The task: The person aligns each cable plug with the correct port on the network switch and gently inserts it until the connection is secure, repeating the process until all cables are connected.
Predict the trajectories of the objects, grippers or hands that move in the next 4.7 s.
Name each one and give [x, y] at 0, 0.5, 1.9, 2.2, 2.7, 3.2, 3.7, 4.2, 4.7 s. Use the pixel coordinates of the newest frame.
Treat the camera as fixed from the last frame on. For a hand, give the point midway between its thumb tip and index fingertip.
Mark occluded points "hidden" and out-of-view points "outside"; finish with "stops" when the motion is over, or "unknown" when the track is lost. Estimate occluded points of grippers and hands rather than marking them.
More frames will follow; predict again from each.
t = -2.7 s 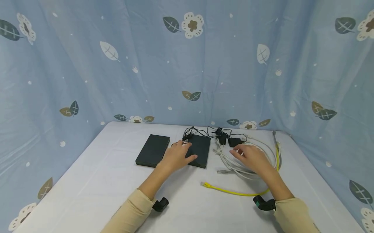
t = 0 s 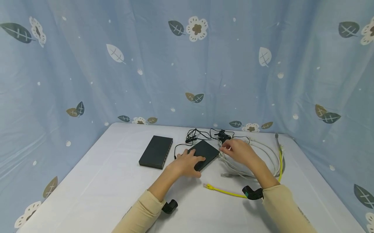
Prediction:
left hand: [202, 168] [200, 168] [196, 163] [195, 163] [195, 165] [197, 167] [196, 163] [209, 156] [212, 152]
right hand: [220, 151] [224, 146] [220, 142] [221, 142] [223, 141] [224, 143] [224, 142] [222, 144] [221, 144]

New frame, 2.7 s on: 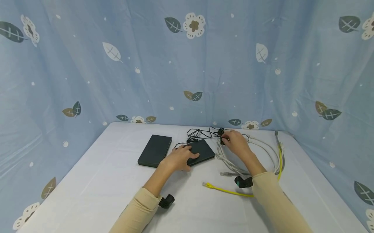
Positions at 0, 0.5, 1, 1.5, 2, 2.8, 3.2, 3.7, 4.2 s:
left hand: [194, 164] [196, 166] [195, 162] [208, 155] [211, 150] [211, 159] [209, 163] stops

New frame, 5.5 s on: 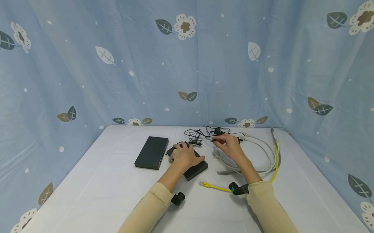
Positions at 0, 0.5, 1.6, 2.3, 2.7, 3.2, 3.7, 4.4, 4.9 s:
right hand: [212, 141] [212, 142] [220, 136] [222, 127] [212, 141] [210, 143] [212, 144] [213, 144] [211, 148]

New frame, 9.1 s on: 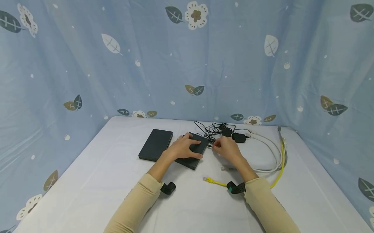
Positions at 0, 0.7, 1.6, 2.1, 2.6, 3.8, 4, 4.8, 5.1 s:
left hand: [201, 150] [201, 150] [202, 150] [201, 152] [202, 152] [200, 154] [199, 153] [197, 153] [200, 159]
right hand: [212, 148] [211, 147] [212, 145] [217, 142] [217, 141] [220, 139] stops

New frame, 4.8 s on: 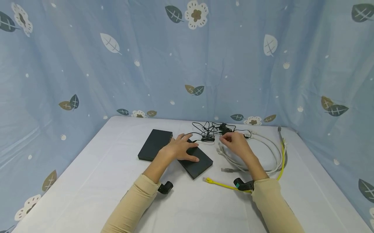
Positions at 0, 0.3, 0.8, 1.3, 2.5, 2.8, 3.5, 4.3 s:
black network switch: [192, 158] [193, 159] [192, 160] [193, 160] [195, 155] [194, 154] [192, 152] [194, 150]
left hand: [197, 153] [200, 160] [196, 163] [197, 161] [199, 156] [198, 156] [197, 154] [196, 152]
right hand: [220, 140] [221, 141] [222, 149] [222, 156] [225, 148] stops

